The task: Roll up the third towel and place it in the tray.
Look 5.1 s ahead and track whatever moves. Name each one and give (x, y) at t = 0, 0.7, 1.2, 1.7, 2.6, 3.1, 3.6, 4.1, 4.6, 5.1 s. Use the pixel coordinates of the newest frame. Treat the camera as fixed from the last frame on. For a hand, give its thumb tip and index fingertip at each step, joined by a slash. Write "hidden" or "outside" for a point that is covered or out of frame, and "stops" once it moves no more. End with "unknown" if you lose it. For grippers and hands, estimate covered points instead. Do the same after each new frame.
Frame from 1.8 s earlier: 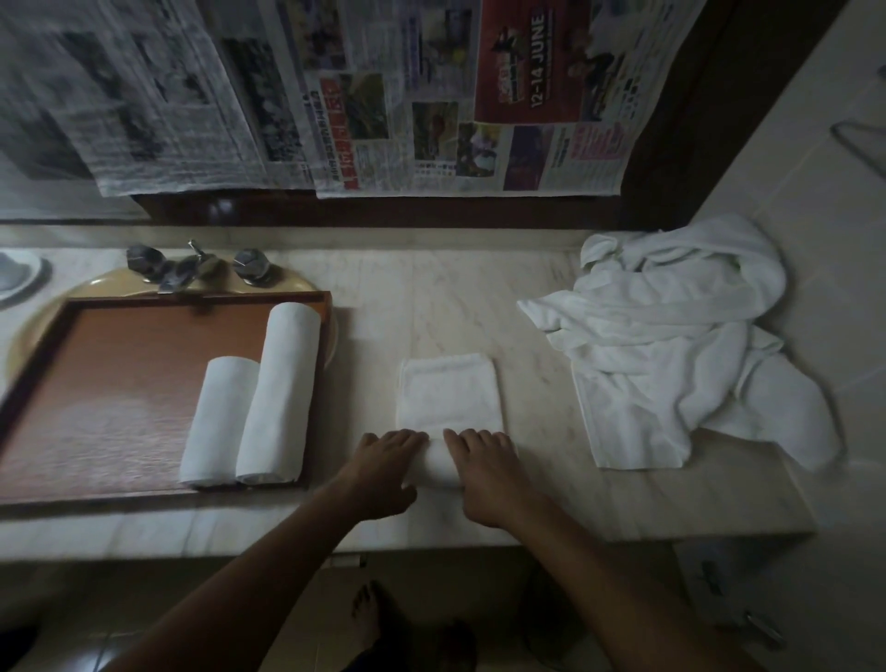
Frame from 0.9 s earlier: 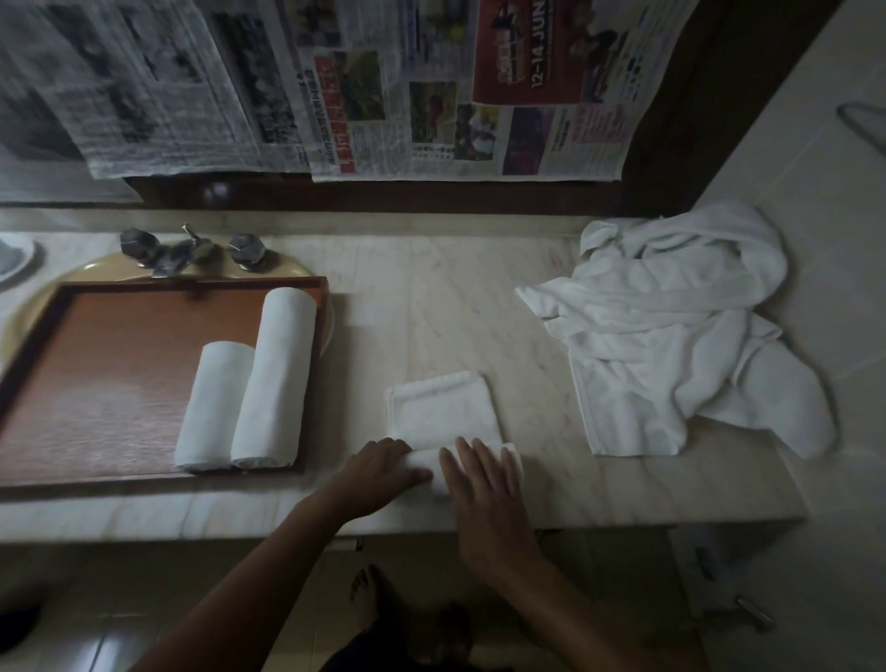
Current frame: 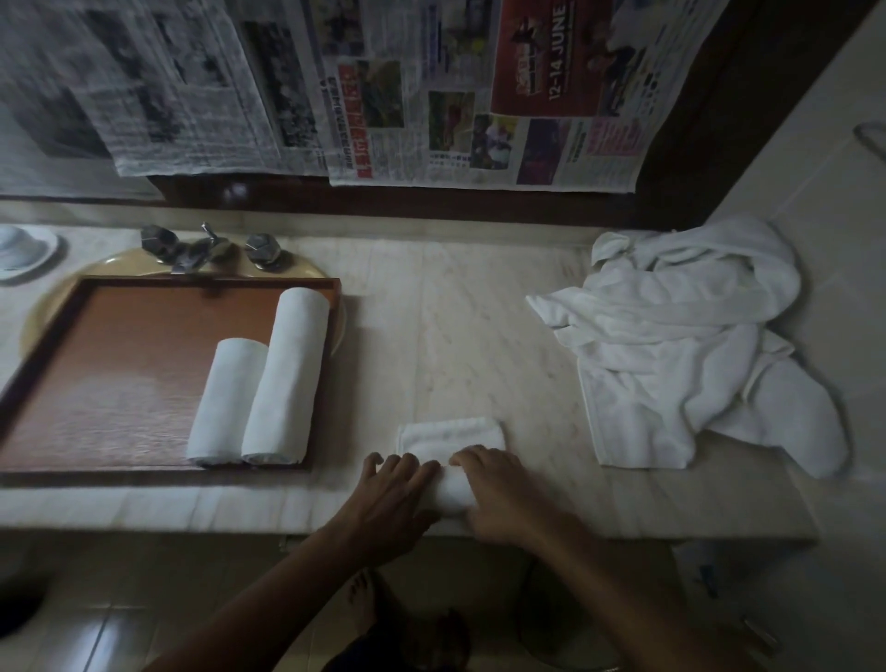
white hand towel: (450, 468) (435, 448) (435, 472) (425, 468) (177, 403) (211, 411) (203, 406) (194, 402) (180, 390) (180, 390)
left hand: (441, 510)/(436, 468) (422, 458)/(399, 428) (419, 455)/(413, 461) (416, 456)/(406, 421) (129, 442)/(119, 447) (144, 417)/(145, 440) (142, 423)/(156, 373) (151, 410)/(154, 381) (201, 372)/(211, 347) (467, 343)/(481, 338)
right hand: (461, 509)/(452, 455) (474, 489)/(447, 414) (455, 508)/(452, 444) (432, 522)/(468, 447) (110, 354)/(160, 345) (148, 346)/(209, 335) (194, 406)/(211, 360) (194, 419)/(207, 376) (324, 413)/(337, 383) (556, 389)/(568, 364)

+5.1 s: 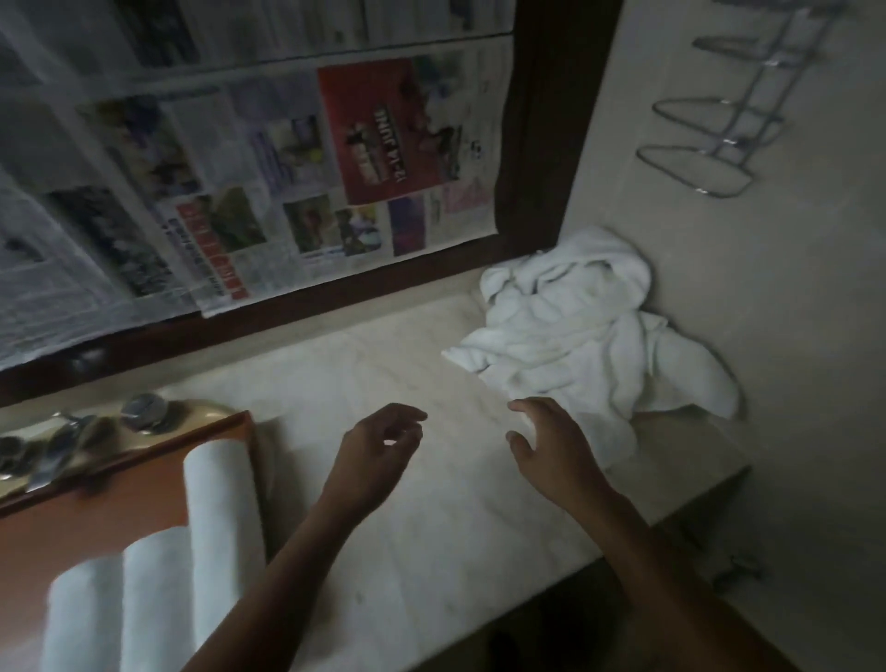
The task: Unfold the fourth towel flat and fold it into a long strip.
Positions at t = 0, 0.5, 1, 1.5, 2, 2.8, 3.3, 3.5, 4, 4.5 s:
white hand towel: (581, 298) (581, 298) (520, 288) (485, 412) (493, 535) (454, 607) (417, 632) (424, 621) (444, 602) (451, 608)
left hand: (416, 433)/(427, 423) (526, 369)/(537, 360) (501, 296)/(478, 265) (436, 299)/(432, 295) (405, 643)/(409, 607) outside outside outside outside outside
right hand: (511, 437)/(511, 409) (628, 294)/(666, 278) (574, 222)/(565, 221) (544, 356)/(511, 313) (531, 541)/(534, 553) (529, 648)/(511, 636) outside/(487, 561) outside (579, 579)/(607, 614) (554, 631)/(525, 636)

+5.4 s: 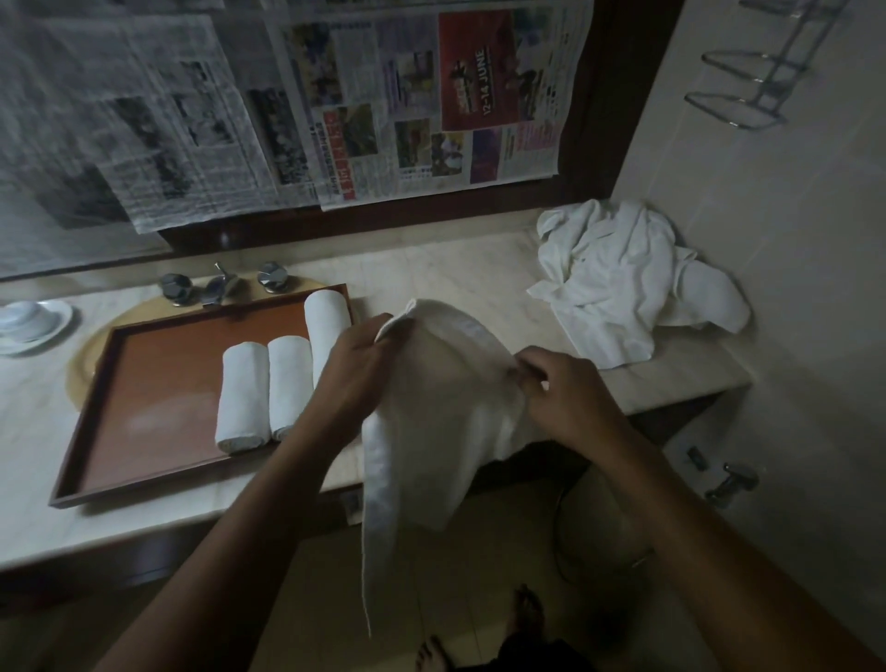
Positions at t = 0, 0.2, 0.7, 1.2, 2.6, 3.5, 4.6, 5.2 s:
white hand towel: (436, 416) (438, 419) (472, 425) (504, 473) (455, 355) (458, 366) stops
left hand: (403, 314)/(413, 343) (396, 327)/(414, 338) (365, 335)/(383, 347) (421, 453)/(427, 456) (376, 263)/(361, 254) (410, 289)/(400, 276) (445, 373)/(429, 346) (450, 422)/(437, 395)
right hand: (515, 372)/(513, 380) (506, 356)/(507, 374) (528, 376)/(536, 374) (598, 439)/(616, 434) (482, 246)/(495, 231) (479, 283)/(479, 270) (515, 358)/(519, 334) (521, 403)/(519, 377)

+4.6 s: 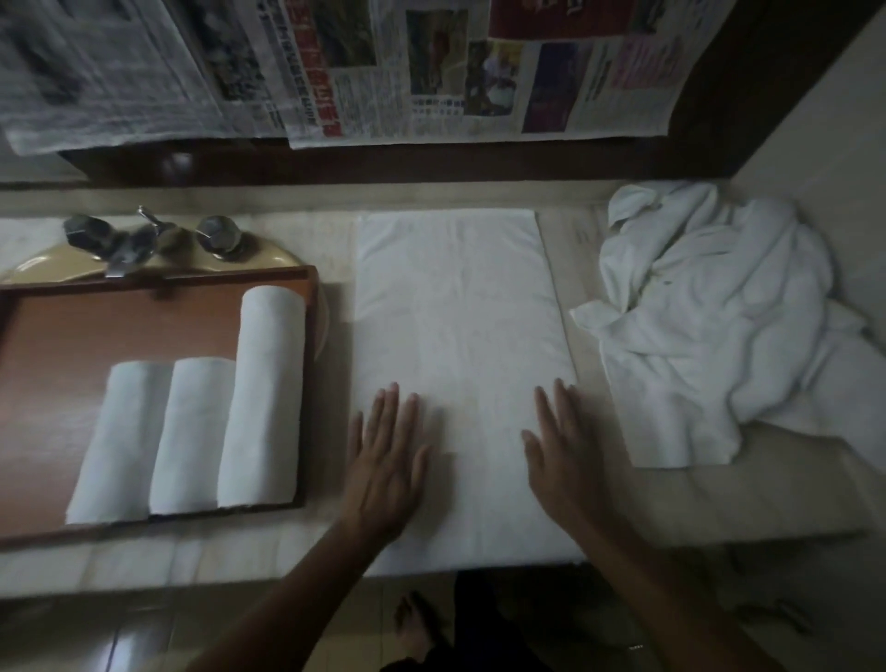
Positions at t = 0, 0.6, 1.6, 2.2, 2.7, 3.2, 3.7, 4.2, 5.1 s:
white hand towel: (464, 381) (464, 381) (442, 420) (452, 409) (454, 383) (445, 390) (444, 390) stops
left hand: (421, 446)/(407, 397) (413, 521)/(406, 468) (569, 367)/(555, 348) (575, 340)/(574, 342) (449, 325)/(457, 329) (381, 353)/(381, 365) (376, 354)/(370, 369) (379, 354)/(371, 367) (371, 361)/(367, 376)
right hand: (529, 433)/(543, 393) (522, 504)/(528, 459) (529, 229)/(535, 221) (548, 197)/(539, 196) (419, 190)/(428, 196) (393, 224)/(404, 229) (392, 223)/(405, 223) (407, 257)/(395, 246) (397, 274)/(386, 266)

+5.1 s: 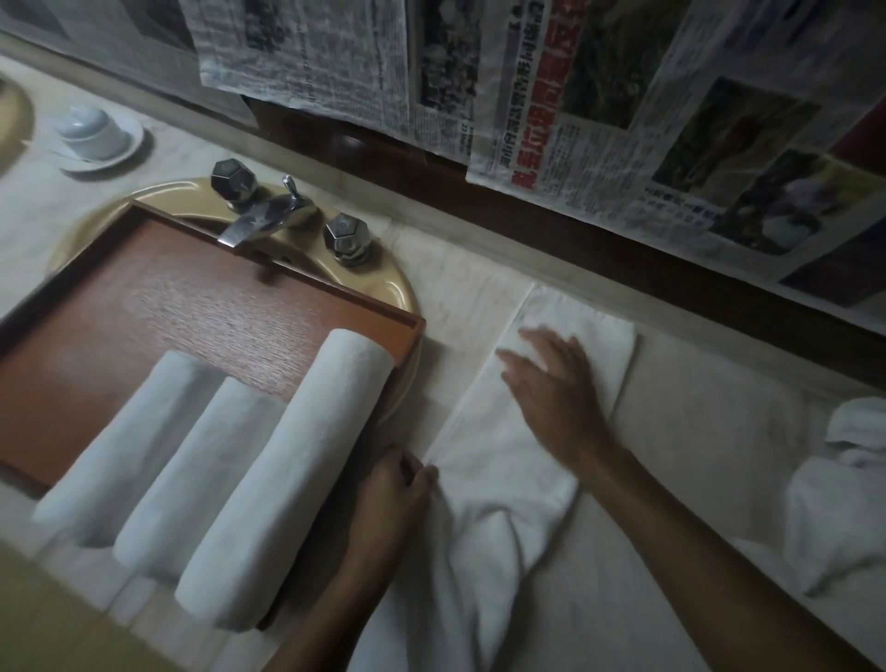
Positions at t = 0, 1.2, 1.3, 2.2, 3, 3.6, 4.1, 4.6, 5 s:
white hand towel: (491, 492) (501, 486) (501, 484) (476, 486) (465, 484) (461, 481) (462, 489) (475, 501) (483, 495)
left hand: (431, 464)/(418, 480) (454, 404)/(451, 413) (454, 404)/(450, 414) (414, 485)/(409, 500) (374, 543)/(362, 574) (384, 566)/(364, 600) (402, 605)/(404, 630) (331, 607)/(323, 622) (337, 623)/(332, 624)
right hand: (511, 370)/(504, 351) (596, 343)/(614, 320) (559, 339)/(565, 313) (505, 376)/(495, 346) (485, 422)/(468, 408) (485, 422)/(468, 407) (451, 492)/(431, 477) (452, 494)/(430, 472) (407, 582)/(386, 542)

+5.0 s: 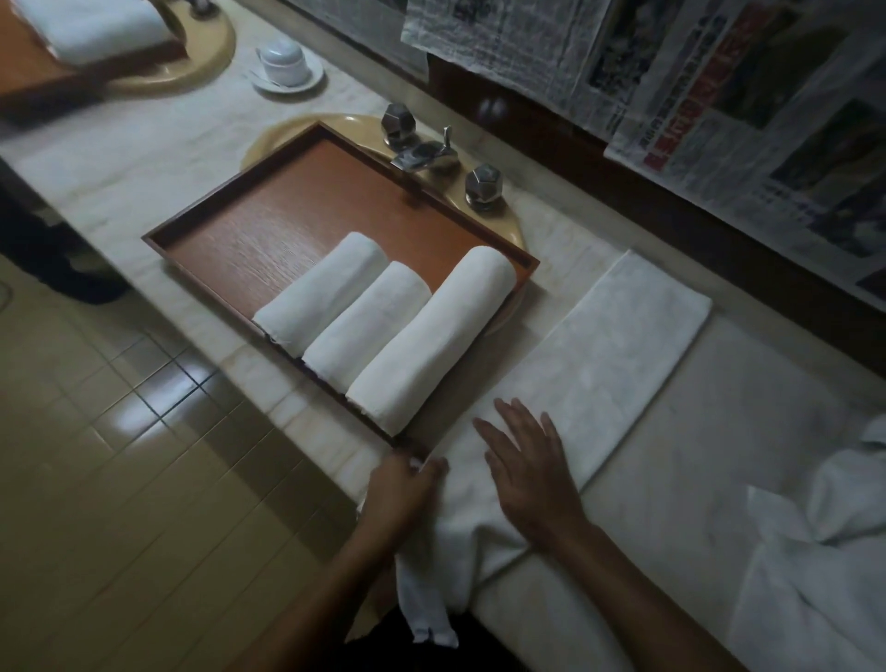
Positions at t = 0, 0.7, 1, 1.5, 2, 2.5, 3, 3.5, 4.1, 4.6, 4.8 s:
white hand towel: (533, 436) (533, 436) (535, 428) (528, 421) (543, 418) (543, 418) (543, 418) (543, 418) (561, 418) (559, 421) (562, 413)
left hand: (442, 461)/(433, 466) (372, 527)/(371, 548) (368, 529)/(372, 542) (365, 584)/(344, 609) (324, 583)/(322, 573) (545, 461)/(549, 434) (588, 441)/(604, 391) (581, 441)/(594, 395) (574, 471)/(593, 423) (576, 468)/(592, 421) (578, 497)/(599, 447)
right hand: (494, 453)/(481, 421) (505, 455)/(488, 424) (505, 456)/(487, 426) (468, 498)/(445, 464) (469, 496)/(447, 465) (594, 393)/(594, 364) (613, 299)/(624, 275) (591, 344)/(591, 316) (585, 336)/(588, 306) (589, 357)/(592, 327) (617, 318)/(622, 291)

